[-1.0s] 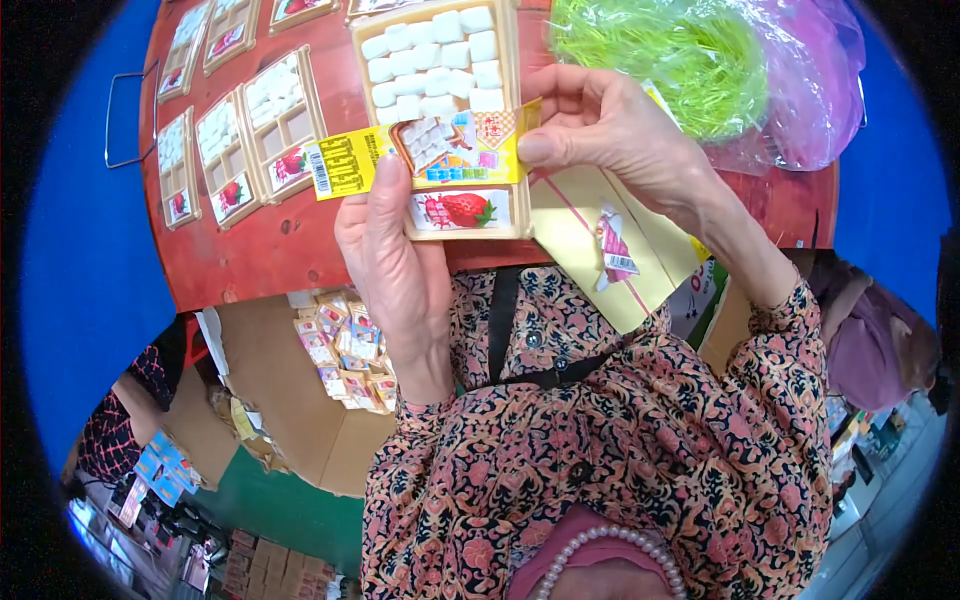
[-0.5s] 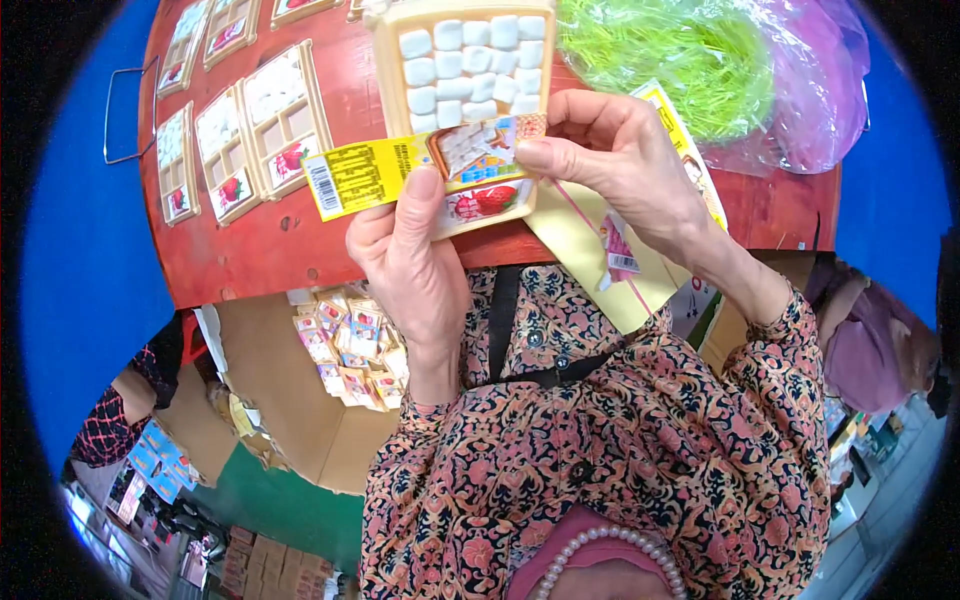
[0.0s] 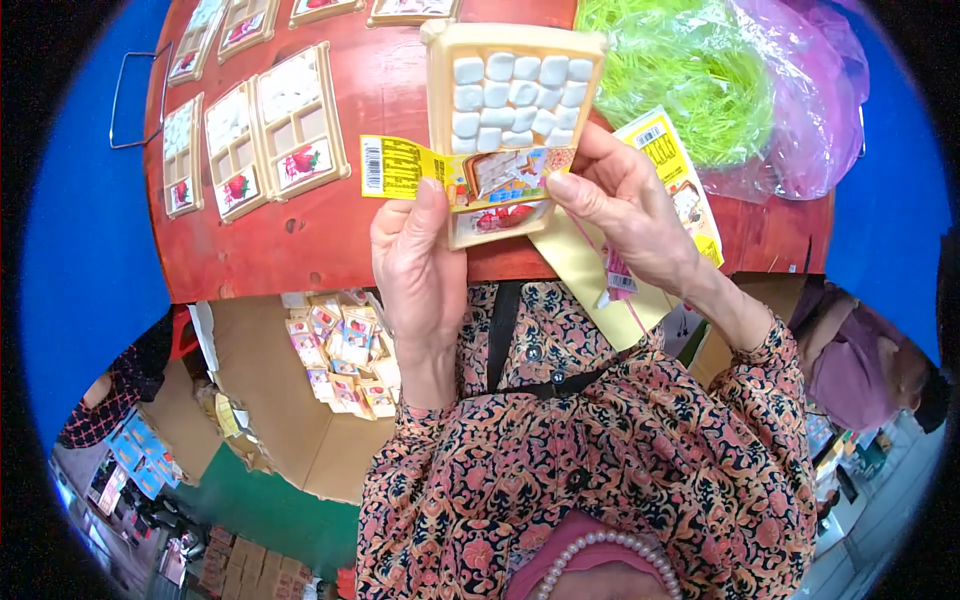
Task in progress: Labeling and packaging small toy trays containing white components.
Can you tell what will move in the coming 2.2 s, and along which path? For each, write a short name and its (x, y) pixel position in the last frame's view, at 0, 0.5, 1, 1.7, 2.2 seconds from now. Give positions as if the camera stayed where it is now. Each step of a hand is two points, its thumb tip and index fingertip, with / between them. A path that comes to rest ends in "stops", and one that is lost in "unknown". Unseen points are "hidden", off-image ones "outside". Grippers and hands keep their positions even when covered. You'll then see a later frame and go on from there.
beige toy tray with white pieces: (510, 127) (620, 265) (633, 330) (644, 314) (635, 336)
yellow printed label strip: (468, 172) (514, 266) (554, 291) (586, 300) (584, 306)
left hand: (418, 185)/(446, 158) (505, 274)/(500, 242) (542, 278)/(551, 261) (581, 281)/(589, 268) (591, 280)/(594, 253)
right hand: (548, 180)/(514, 128) (615, 256)/(578, 214) (650, 295)/(607, 258) (634, 301)/(617, 270) (620, 305)/(605, 260)

